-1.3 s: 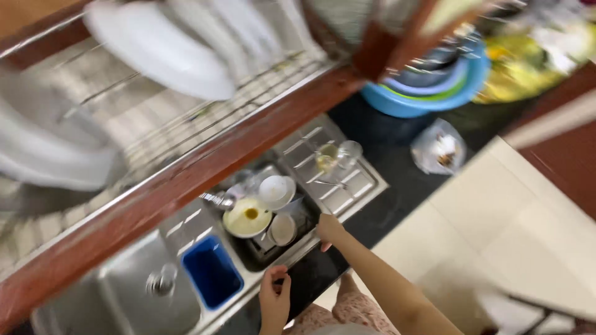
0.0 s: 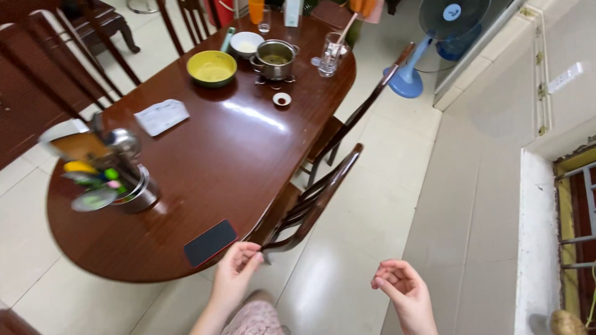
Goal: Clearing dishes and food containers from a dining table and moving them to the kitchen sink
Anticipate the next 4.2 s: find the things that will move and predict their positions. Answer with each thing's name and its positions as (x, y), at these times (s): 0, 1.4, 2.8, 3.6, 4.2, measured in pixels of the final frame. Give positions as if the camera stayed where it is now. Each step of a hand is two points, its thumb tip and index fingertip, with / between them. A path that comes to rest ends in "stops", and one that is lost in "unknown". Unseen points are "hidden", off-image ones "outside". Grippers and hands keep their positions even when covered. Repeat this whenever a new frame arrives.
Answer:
clear glass mug with pink straw: (332, 54) (351, 21) outside hidden hidden
left hand: (259, 255)/(258, 249) (332, 63)/(331, 68) (438, 305)/(399, 311) outside unknown
right hand: (377, 278)/(380, 267) (396, 27)/(390, 30) (410, 279)/(355, 304) outside unknown

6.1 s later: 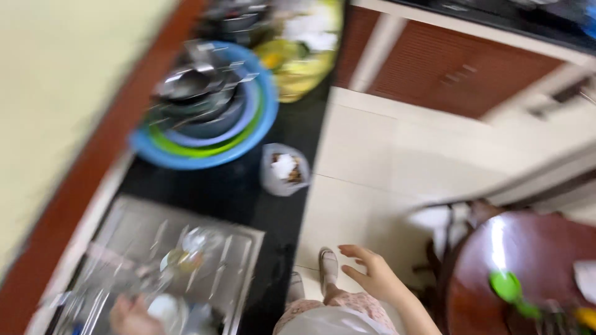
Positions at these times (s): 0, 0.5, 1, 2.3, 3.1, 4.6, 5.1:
right hand: (344, 267)/(338, 250) (398, 299)/(400, 282) outside outside outside outside outside

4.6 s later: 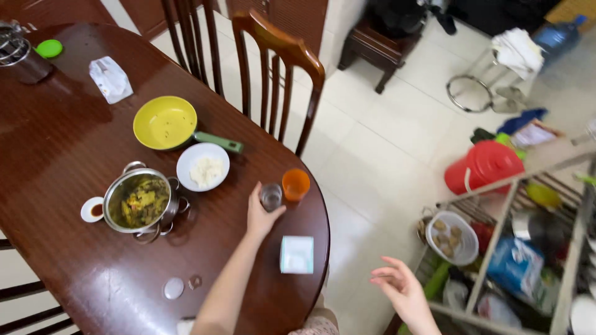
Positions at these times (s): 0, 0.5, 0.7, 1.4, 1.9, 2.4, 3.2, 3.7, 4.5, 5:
small clear drinking glass: (271, 196) (251, 218) (231, 244) outside outside outside outside outside outside outside
orange plastic cup: (295, 184) (294, 187) (290, 185) (277, 286) outside outside outside outside outside outside
left hand: (283, 209)/(260, 185) (269, 218)/(247, 202) (252, 237)/(224, 228) outside outside outside outside outside outside outside
right hand: (380, 282)/(380, 262) (300, 204)/(306, 173) (289, 199)/(290, 169) (300, 310)/(249, 284) outside outside outside outside outside outside

